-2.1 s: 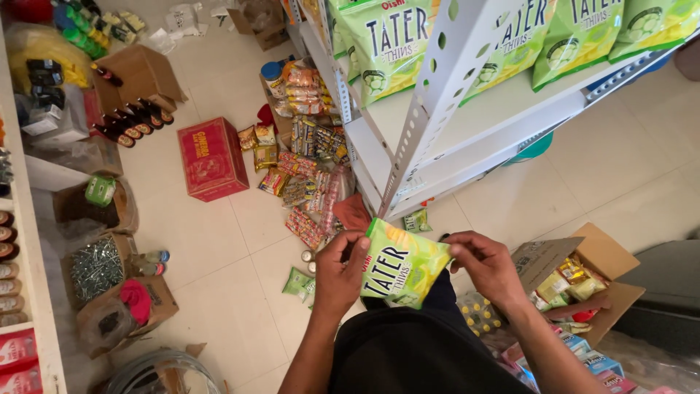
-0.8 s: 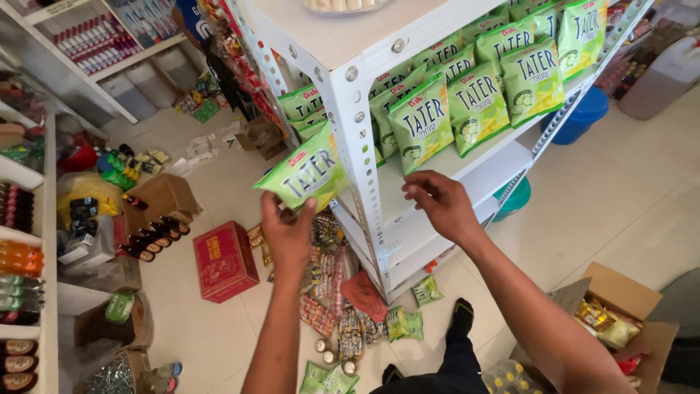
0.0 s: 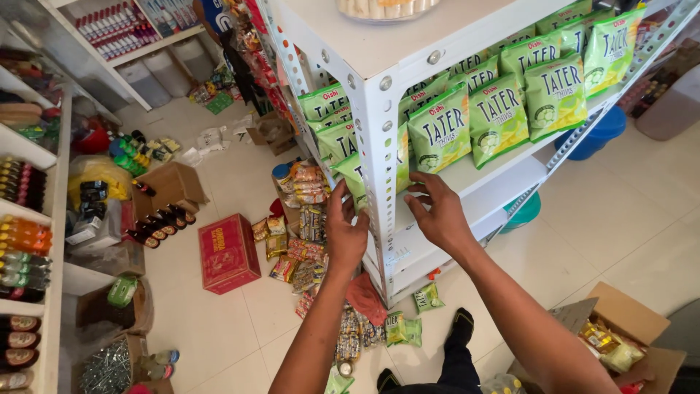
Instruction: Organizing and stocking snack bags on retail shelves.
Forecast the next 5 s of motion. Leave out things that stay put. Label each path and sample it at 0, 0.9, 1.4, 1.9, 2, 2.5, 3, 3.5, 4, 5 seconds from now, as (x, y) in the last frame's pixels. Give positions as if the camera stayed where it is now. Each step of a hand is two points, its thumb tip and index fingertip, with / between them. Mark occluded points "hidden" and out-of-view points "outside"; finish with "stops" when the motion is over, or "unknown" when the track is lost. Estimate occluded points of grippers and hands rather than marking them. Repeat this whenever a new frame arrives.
green Tater Thins snack bag: (367, 170) (370, 167) (368, 166) (338, 223) stops
left hand: (364, 215)/(347, 178) (365, 208)/(345, 185) (367, 207)/(348, 185) (368, 213)/(348, 192) (369, 216)/(348, 196) (378, 380)/(362, 378) outside outside outside outside
right hand: (409, 198)/(411, 174) (407, 196)/(412, 171) (408, 195)/(413, 169) (412, 195)/(418, 170) (417, 198)/(423, 174) (455, 368)/(452, 367) (460, 379)/(460, 381) outside outside (340, 320)/(345, 313)

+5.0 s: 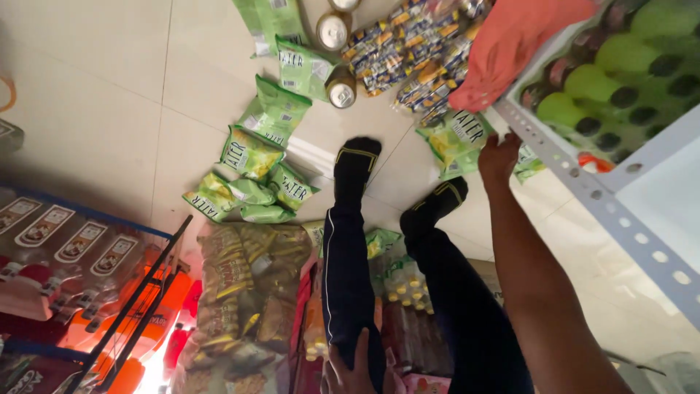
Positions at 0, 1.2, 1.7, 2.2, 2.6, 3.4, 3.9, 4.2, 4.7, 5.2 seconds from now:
green Tater Thins snack bag: (458, 139) outside outside outside outside outside outside outside outside outside
left hand: (394, 367)/(365, 331) outside outside outside outside outside unknown
right hand: (494, 135)/(509, 130) outside outside outside outside unknown

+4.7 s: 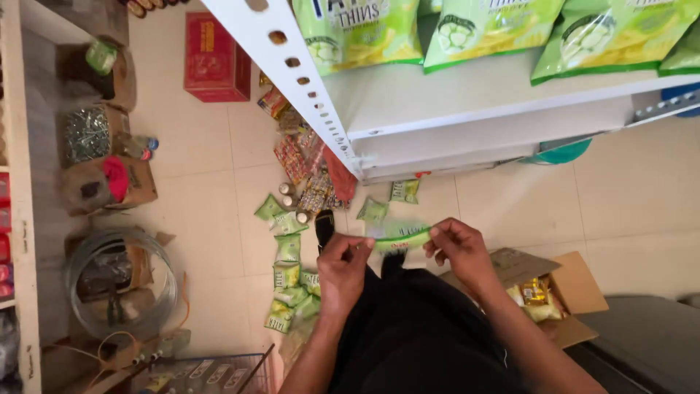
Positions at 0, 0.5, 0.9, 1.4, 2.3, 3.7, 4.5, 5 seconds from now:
green Tater Thins snack bag: (399, 238) (394, 252) (381, 237) (368, 236) (391, 229) (392, 251) (389, 246) (402, 251)
left hand: (370, 241)/(368, 244) (353, 225)/(358, 228) (335, 218)/(340, 223) (318, 231)/(327, 234) (337, 219)/(345, 223) (347, 218)/(355, 222) (338, 222)/(350, 229) (378, 245)/(376, 225)
right hand: (435, 231)/(431, 236) (441, 222)/(432, 223) (426, 259)/(423, 272) (420, 262)/(413, 271) (394, 292)/(393, 303) (436, 248)/(432, 269) (445, 226)/(441, 231) (450, 222)/(447, 224)

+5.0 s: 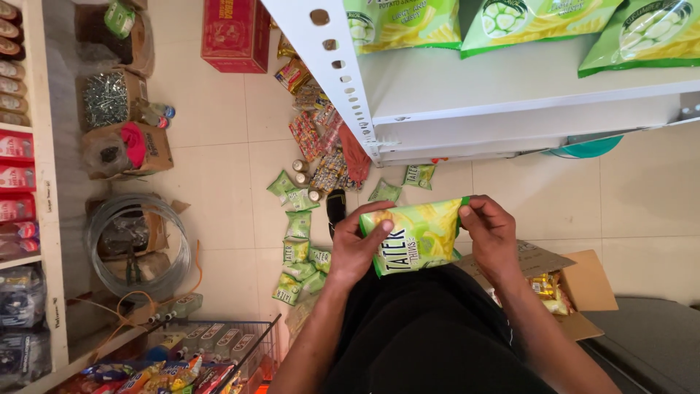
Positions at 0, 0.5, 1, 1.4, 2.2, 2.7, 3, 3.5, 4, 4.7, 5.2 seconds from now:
green Tater Thins snack bag: (416, 236) (412, 237) (414, 234) (419, 236) (399, 236) (397, 237) (401, 245) (419, 245) (423, 254) stops
left hand: (391, 230)/(390, 209) (388, 222)/(392, 212) (375, 211)/(388, 206) (400, 213)/(395, 184) (378, 215)/(382, 213) (378, 218)/(381, 215) (371, 217)/(374, 212) (419, 230)/(420, 218) (410, 230)/(412, 226) (409, 229)/(416, 223) (413, 227)/(416, 222)
right hand: (467, 208)/(463, 210) (448, 213)/(451, 205) (455, 201)/(455, 205) (435, 213)/(436, 215) (428, 233)/(426, 220) (428, 237)/(428, 232) (433, 225)/(429, 223) (428, 228)/(426, 225) (431, 229)/(436, 222) (435, 236)/(423, 240) (429, 232)/(435, 221)

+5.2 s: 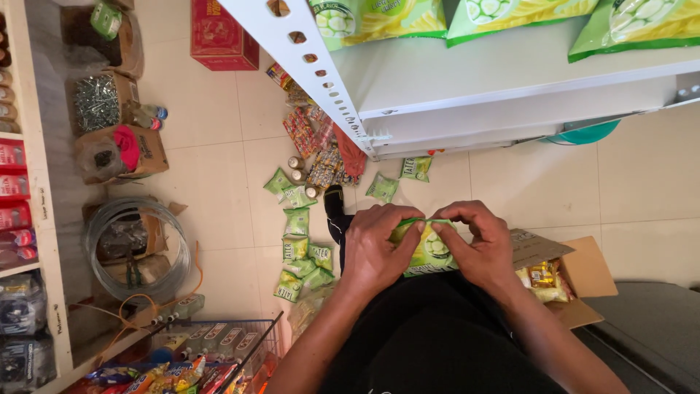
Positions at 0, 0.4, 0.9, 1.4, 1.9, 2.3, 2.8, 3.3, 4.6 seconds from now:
green Tater Thins snack bag: (425, 247) (426, 246) (429, 240) (435, 245) (435, 243) (431, 247) (440, 224) (436, 231) (423, 256)
right hand: (436, 227)/(442, 215) (438, 220)/(439, 218) (437, 220)/(436, 218) (439, 214)/(439, 210) (441, 220)/(435, 223) (437, 226)/(429, 226) (459, 206)/(465, 184) (442, 212)/(445, 204) (438, 212)/(435, 220)

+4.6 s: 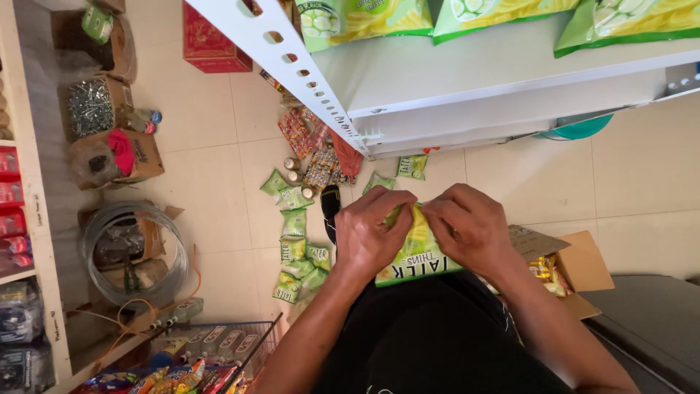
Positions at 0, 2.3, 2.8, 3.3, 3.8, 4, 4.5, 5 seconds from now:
green Tater Thins snack bag: (416, 250) (414, 208) (410, 218) (422, 241) (424, 239) (425, 238) (429, 218) (431, 195)
right hand: (430, 205)/(428, 213) (431, 220)/(428, 214) (441, 235)/(432, 230) (454, 218)/(450, 213) (445, 218)/(447, 213) (450, 214)/(451, 210) (462, 215)/(466, 208) (470, 213)/(470, 205)

